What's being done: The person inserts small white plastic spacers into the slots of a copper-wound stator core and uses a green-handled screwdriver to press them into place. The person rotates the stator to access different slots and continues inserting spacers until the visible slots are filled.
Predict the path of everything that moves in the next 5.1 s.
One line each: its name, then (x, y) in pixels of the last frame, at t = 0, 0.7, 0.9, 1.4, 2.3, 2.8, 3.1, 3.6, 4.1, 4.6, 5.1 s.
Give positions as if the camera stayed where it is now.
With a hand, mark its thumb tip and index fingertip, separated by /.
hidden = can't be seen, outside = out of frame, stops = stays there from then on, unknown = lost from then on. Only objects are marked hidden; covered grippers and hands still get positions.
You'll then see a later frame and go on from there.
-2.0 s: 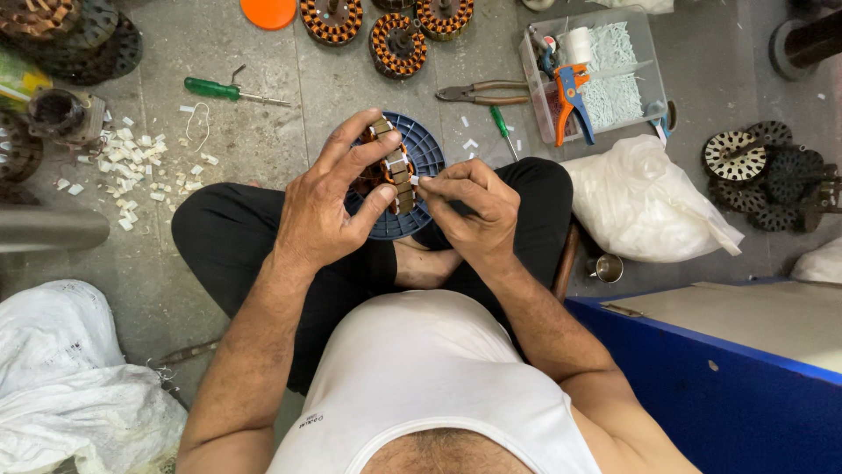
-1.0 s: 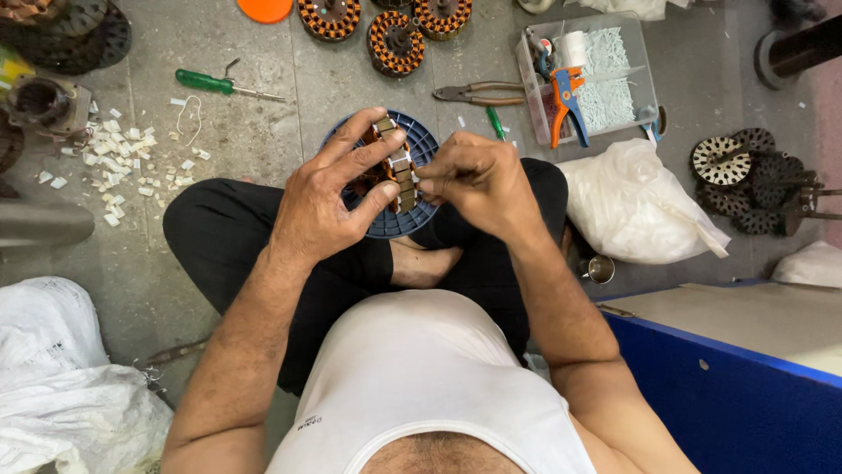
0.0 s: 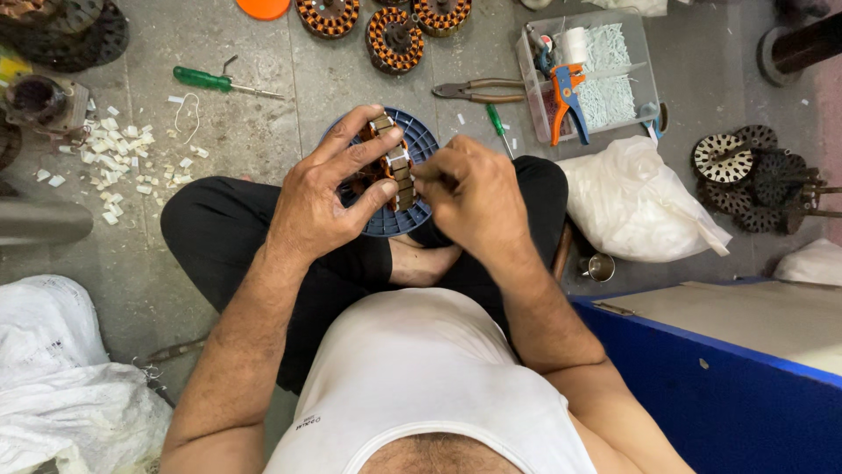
copper-wound stator with grey rim: (395, 162) (389, 165) (387, 167) (385, 171) (373, 170) (383, 170) (387, 165) (381, 164) (424, 164) (377, 166) (358, 178)
left hand: (397, 191)/(398, 136) (386, 195)/(391, 138) (386, 198)/(392, 141) (387, 204)/(385, 144) (367, 198)/(369, 142) (394, 225)/(379, 132) (399, 230)/(378, 120) (350, 192)/(346, 162) (416, 177)/(414, 155) (385, 174)/(390, 135) (320, 192)/(317, 157)
right hand: (420, 184)/(420, 172) (415, 188)/(417, 176) (413, 190)/(416, 176) (412, 190)/(411, 175) (405, 174)/(414, 160) (448, 140)/(453, 136) (445, 145)/(449, 140) (443, 145)/(447, 139) (439, 141)/(443, 139) (439, 140)/(442, 135) (383, 241)/(391, 187)

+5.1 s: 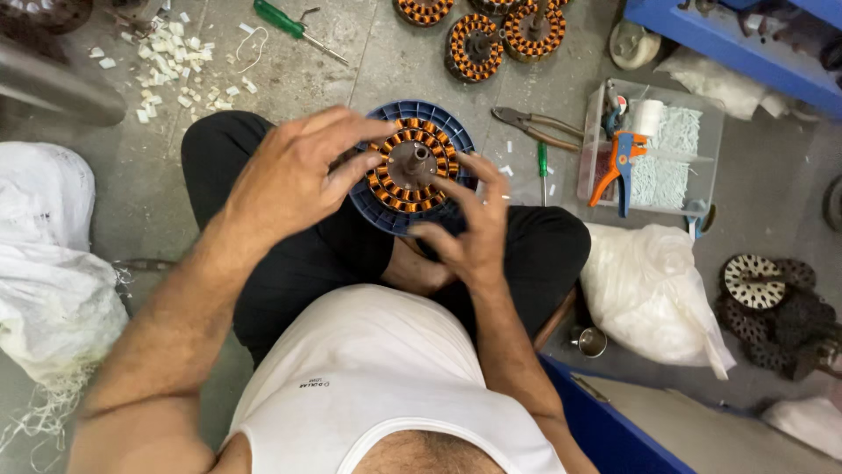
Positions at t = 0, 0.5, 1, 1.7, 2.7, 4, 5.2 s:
copper-wound stator with grey rim: (413, 165) (412, 165) (414, 162) (416, 168) (416, 172) hidden outside
blue plastic spool: (412, 169) (412, 169) (412, 169) (412, 169) (412, 169) (441, 193) (425, 184)
left hand: (375, 164)/(386, 128) (375, 218)/(380, 189) (428, 214)/(423, 185) (424, 185)/(424, 172) (415, 163)/(413, 152) (434, 127)/(454, 133) (425, 127)/(438, 133)
right hand: (409, 234)/(438, 185) (415, 182)/(429, 180) (435, 182)/(443, 183) (465, 196)/(466, 184) (450, 185)/(453, 165) unknown

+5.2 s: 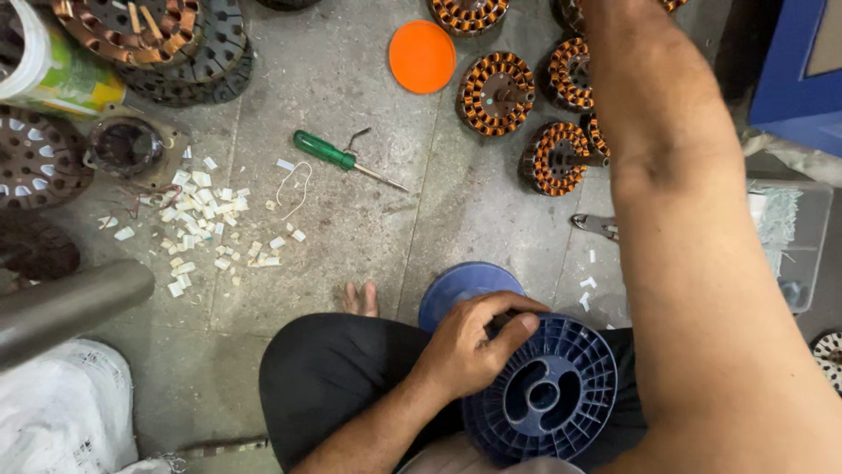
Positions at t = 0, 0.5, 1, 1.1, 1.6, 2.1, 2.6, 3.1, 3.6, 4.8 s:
copper-wound stator with yellow rim: hidden hidden outside outside (600, 433) (582, 398) (573, 385) (577, 407) (579, 407) (614, 437)
blue plastic spool: (539, 390) (540, 381) (545, 372) (575, 404) (611, 457) stops
green-handled screwdriver: (642, 283) (642, 283) (642, 283) (642, 283) (642, 283) (642, 283) (642, 283) (642, 283) (642, 283) (613, 223)
left hand: (534, 319)/(542, 310) (523, 302)/(526, 286) (506, 329)/(510, 304) (529, 388)/(545, 367) outside/(580, 456) (572, 445)/(540, 440) (531, 442)/(498, 393) (535, 473)/(604, 352) (559, 467)/(619, 376) outside/(630, 389)

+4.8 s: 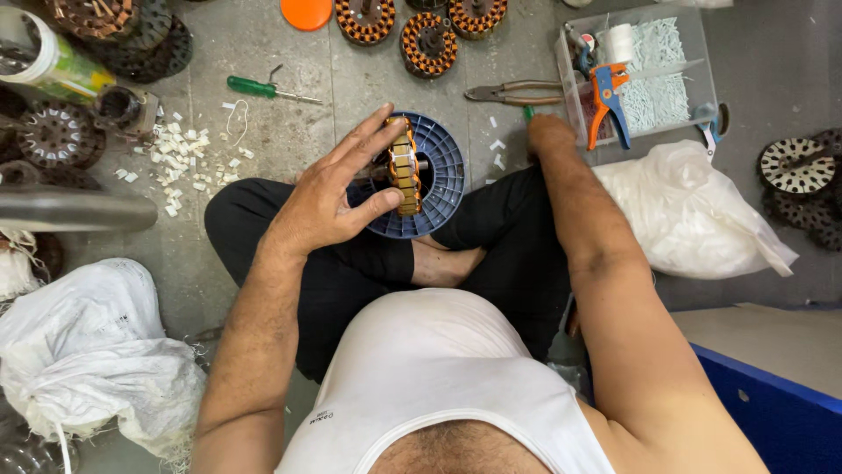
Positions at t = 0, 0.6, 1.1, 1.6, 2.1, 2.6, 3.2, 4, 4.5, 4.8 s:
green-handled screwdriver: (530, 115) (550, 107) (510, 186) (476, 210) (486, 192) (488, 223) (469, 197) (464, 203) (471, 152) (470, 149)
left hand: (403, 200)/(400, 126) (397, 192)/(404, 130) (402, 194)/(412, 132) (403, 192)/(411, 133) (398, 191)/(408, 136) (394, 193)/(406, 140) (418, 217)/(393, 171) (415, 219)/(396, 185) stops
right hand: (532, 155)/(538, 134) (543, 134)/(553, 114) (467, 188)/(497, 164) (442, 195)/(472, 181) (445, 184)/(476, 167) (444, 198)/(465, 197) (445, 180)/(474, 154) (434, 178)/(460, 162) (440, 161)/(464, 119) (442, 160)/(464, 119)

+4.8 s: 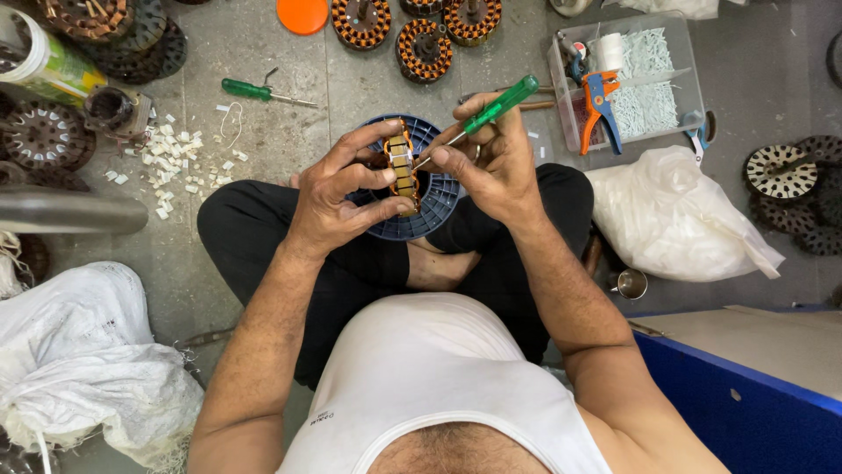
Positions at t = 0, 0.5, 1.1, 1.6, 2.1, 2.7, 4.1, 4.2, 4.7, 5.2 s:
copper-wound stator with yellow rim: (401, 166) (400, 166) (403, 163) (403, 160) (403, 160) (403, 160) (420, 166) stops
green-handled screwdriver: (479, 120) (475, 135) (614, 76) (556, 93) (524, 131) stops
small white plastic spacer: hidden hidden hidden hidden hidden (458, 254) (440, 175) (441, 174) (436, 174) (434, 173)
left hand: (409, 212)/(395, 183) (409, 212)/(395, 185) (411, 210)/(390, 169) (395, 221)/(359, 156) (352, 209)/(321, 183) (450, 265)/(453, 251) (411, 183)/(409, 129) stops
right hand: (441, 153)/(463, 112) (436, 161)/(460, 130) (514, 132)/(525, 104) (503, 129)/(503, 120) (493, 141)/(492, 132) (470, 257)/(468, 249) (449, 189)/(450, 169) (448, 188)/(451, 169) (443, 186)/(447, 171) (442, 186)/(443, 172)

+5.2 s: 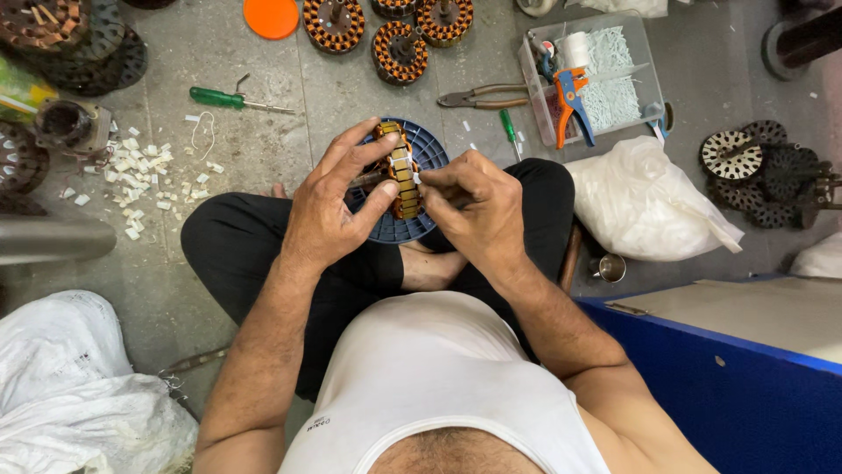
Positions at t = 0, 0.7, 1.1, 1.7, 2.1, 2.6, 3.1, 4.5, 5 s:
left hand: (394, 190)/(393, 137) (394, 191)/(394, 144) (395, 193)/(393, 147) (393, 189)/(392, 149) (395, 186)/(391, 154) (395, 188)/(391, 156) (393, 191)/(389, 152) (389, 192)/(386, 147) (394, 205)/(376, 138)
right hand: (427, 190)/(426, 176) (423, 183)/(422, 172) (428, 192)/(424, 175) (426, 192)/(422, 173) (429, 189)/(419, 173) (432, 184)/(419, 171) (417, 187)/(415, 175) (414, 185)/(414, 174) (513, 132)/(517, 120)

